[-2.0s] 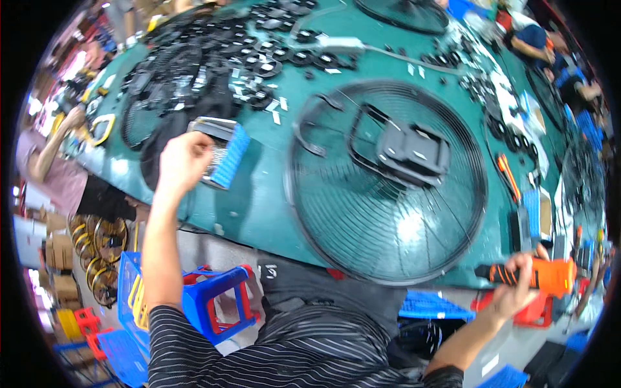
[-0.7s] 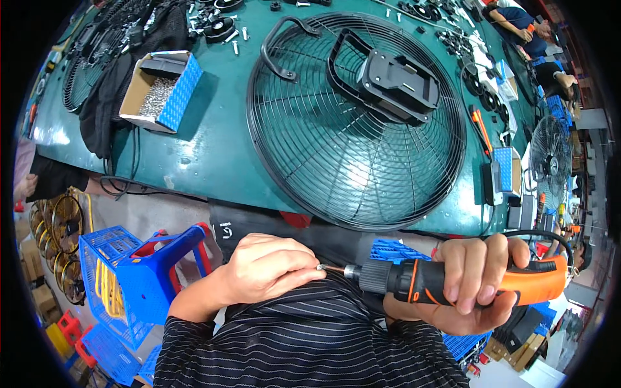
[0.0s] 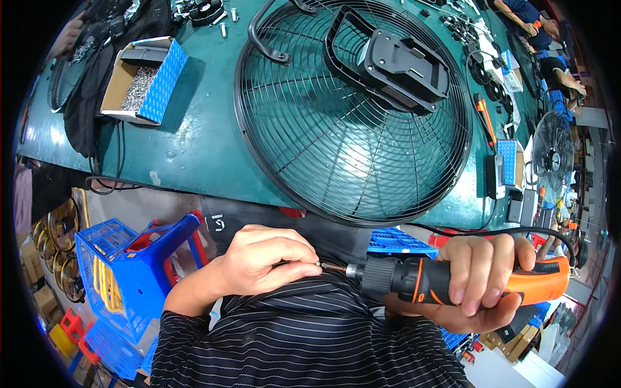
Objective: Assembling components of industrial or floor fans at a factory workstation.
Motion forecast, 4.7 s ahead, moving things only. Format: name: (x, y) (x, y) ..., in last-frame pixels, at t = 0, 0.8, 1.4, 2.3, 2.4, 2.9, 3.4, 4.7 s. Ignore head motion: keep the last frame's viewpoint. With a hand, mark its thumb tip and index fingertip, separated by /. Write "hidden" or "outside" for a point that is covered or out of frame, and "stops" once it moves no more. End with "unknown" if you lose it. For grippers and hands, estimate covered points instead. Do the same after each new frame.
black wire fan grille with motor mount and handle: (355, 105) (355, 105) (355, 105) (355, 105) (355, 105) (355, 105) (355, 105) (365, 89)
orange and black electric screwdriver: (460, 280) (459, 278) (463, 279) (430, 268) (425, 261) (397, 261) (407, 262) (475, 155)
small silver screw: (318, 264) (324, 271) (330, 268) (331, 213) (327, 211) hidden hidden hidden
left hand: (317, 273)/(312, 262) (315, 271)/(317, 272) (321, 264)/(323, 267) (335, 236)/(305, 223) (334, 234)/(303, 218) (310, 230)/(302, 169) (315, 224)/(305, 167) (313, 136)/(250, 92)
right hand: (519, 301)/(532, 250) (512, 303)/(528, 254) (511, 303)/(528, 255) (411, 332)/(466, 280) (402, 329)/(459, 273) (380, 326)/(427, 284) (377, 311)/(401, 288) (471, 150)/(469, 145)

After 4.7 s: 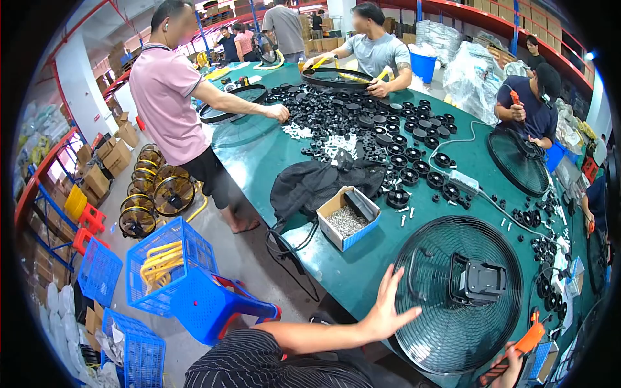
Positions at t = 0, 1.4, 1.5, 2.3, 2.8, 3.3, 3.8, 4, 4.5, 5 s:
black wire fan grille with motor mount and handle: (458, 294) (440, 300) (440, 300) (440, 300) (440, 300) (440, 300) (440, 300) (440, 300) (440, 300) (444, 294)
orange and black electric screwdriver: (512, 353) (506, 386) (506, 387) outside (465, 382) (460, 380) (452, 360) (453, 348) (440, 345) (451, 356)
small silver screw: hidden hidden hidden (385, 366) (388, 363) (403, 350) (410, 336) (408, 333) hidden hidden
left hand: (417, 311)/(399, 269) (335, 221)/(336, 219) (339, 221)/(339, 219) (380, 368)/(383, 361) (385, 366)/(388, 357) (387, 369)/(388, 357) (393, 355)/(379, 344) (390, 354)/(378, 342) (385, 346)/(381, 323) (377, 311)/(419, 277)
right hand: (511, 349)/(511, 345) (506, 370)/(521, 367) (507, 371)/(522, 367) outside/(510, 374) outside/(510, 364) outside/(487, 376) (444, 375)/(466, 361) (438, 366)/(466, 345) (420, 365)/(449, 337) (436, 378)/(443, 368)

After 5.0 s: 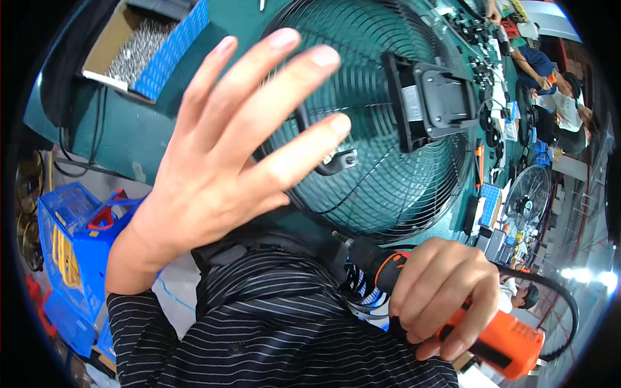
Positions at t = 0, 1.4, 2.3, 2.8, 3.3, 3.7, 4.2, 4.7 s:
black wire fan grille with motor mount and handle: (367, 118) (380, 119) stops
orange and black electric screwdriver: (444, 306) (473, 250) (484, 316) (478, 308) (476, 306) (477, 306) (467, 306) (455, 318)
small silver screw: hidden hidden (309, 245) (298, 240) (296, 240) (299, 243) (314, 259) (358, 279)
left hand: (261, 189)/(332, 119) (134, 50)/(131, 49) (297, 246)/(309, 231) (288, 244)/(300, 232) (288, 246)/(298, 231) (289, 245)/(299, 232) (303, 260)/(314, 251) (325, 270)/(317, 265)
right hand: (431, 355)/(441, 346) (467, 232)/(480, 233) (481, 321)/(500, 291) (467, 313)/(490, 288) (463, 311)/(487, 286) (465, 311)/(488, 286) (452, 310)/(476, 283) (451, 341)/(480, 309)

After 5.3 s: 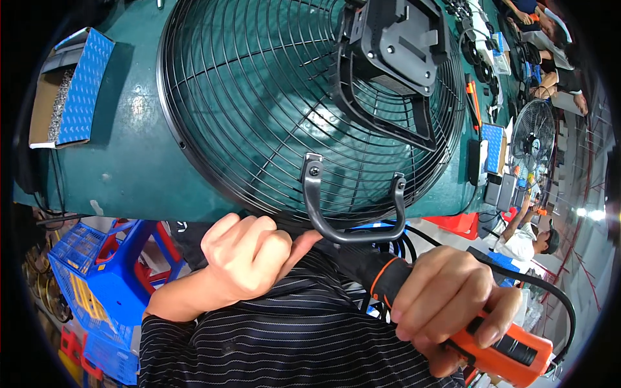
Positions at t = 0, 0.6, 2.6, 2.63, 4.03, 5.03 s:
orange and black electric screwdriver: (444, 312) (422, 321) (507, 279) (508, 287) (500, 279) (209, 207)
left hand: (305, 234)/(268, 256) (299, 237)/(263, 244) (99, 128)/(101, 113) (126, 147)/(129, 133) (229, 238)/(235, 233) (198, 169)/(142, 192)
right hand: (427, 372)/(490, 332) (393, 362)/(449, 351) (484, 321)/(523, 273) (489, 329)/(527, 284) (451, 309)/(504, 253) unknown

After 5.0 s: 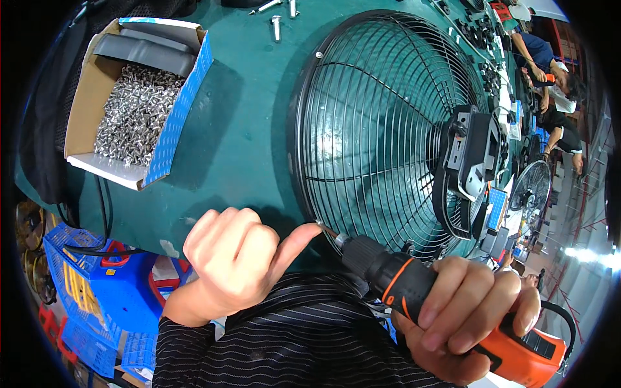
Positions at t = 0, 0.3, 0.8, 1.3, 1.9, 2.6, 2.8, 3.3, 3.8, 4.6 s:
black wire fan grille with motor mount and handle: (390, 141) (390, 141) (390, 141) (390, 141) (390, 141) (390, 141) (394, 142) (495, 98) (445, 11) (460, 48)
orange and black electric screwdriver: (454, 310) (459, 312) (465, 299) (459, 302) (476, 298) (483, 283) (462, 268) (460, 243) (458, 189) (486, 239)
left hand: (305, 235)/(259, 257) (307, 233)/(261, 251) (309, 235)/(263, 248) (305, 237)/(270, 247) (307, 232)/(266, 242) (398, 292)/(428, 272) (405, 281)/(418, 265) unknown
right hand: (464, 380)/(528, 311) (462, 376)/(529, 321) (455, 378)/(550, 277) (438, 373)/(526, 312) (461, 382)/(562, 272) (501, 287)/(505, 274) (471, 266)/(475, 257) (461, 239)/(462, 233) (448, 191)/(464, 192) (464, 328)/(522, 289)

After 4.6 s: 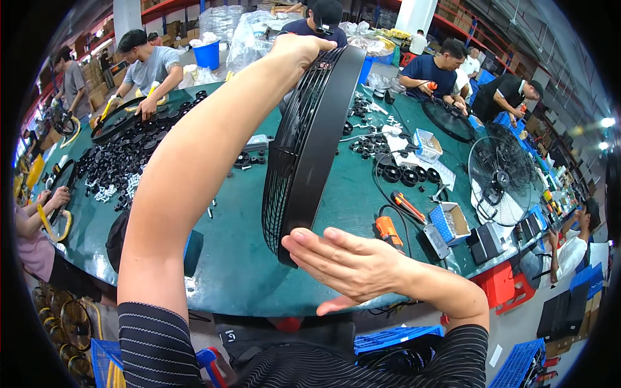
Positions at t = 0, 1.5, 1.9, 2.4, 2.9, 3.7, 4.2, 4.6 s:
black wire fan grille with motor mount and handle: (310, 155) (324, 149) (337, 147) (327, 169) (308, 231) (313, 240) stops
orange and black electric screwdriver: (392, 244) (392, 244) (392, 244) (392, 244) (426, 258) (330, 283) (272, 277) (266, 286)
left hand: (329, 42)/(329, 51) (329, 37)/(326, 28) (338, 34)/(333, 24) (386, 67)/(359, 56) (393, 225)/(394, 210) (287, 333)/(280, 321) (284, 329)/(286, 321) (282, 327)/(284, 319)
right hand: (321, 309)/(297, 244) (318, 319)/(304, 289) (321, 302)/(329, 273) (368, 262)/(390, 237) (417, 263)/(421, 251) (302, 295)/(314, 221) (227, 275)/(238, 238) (218, 291)/(231, 252)

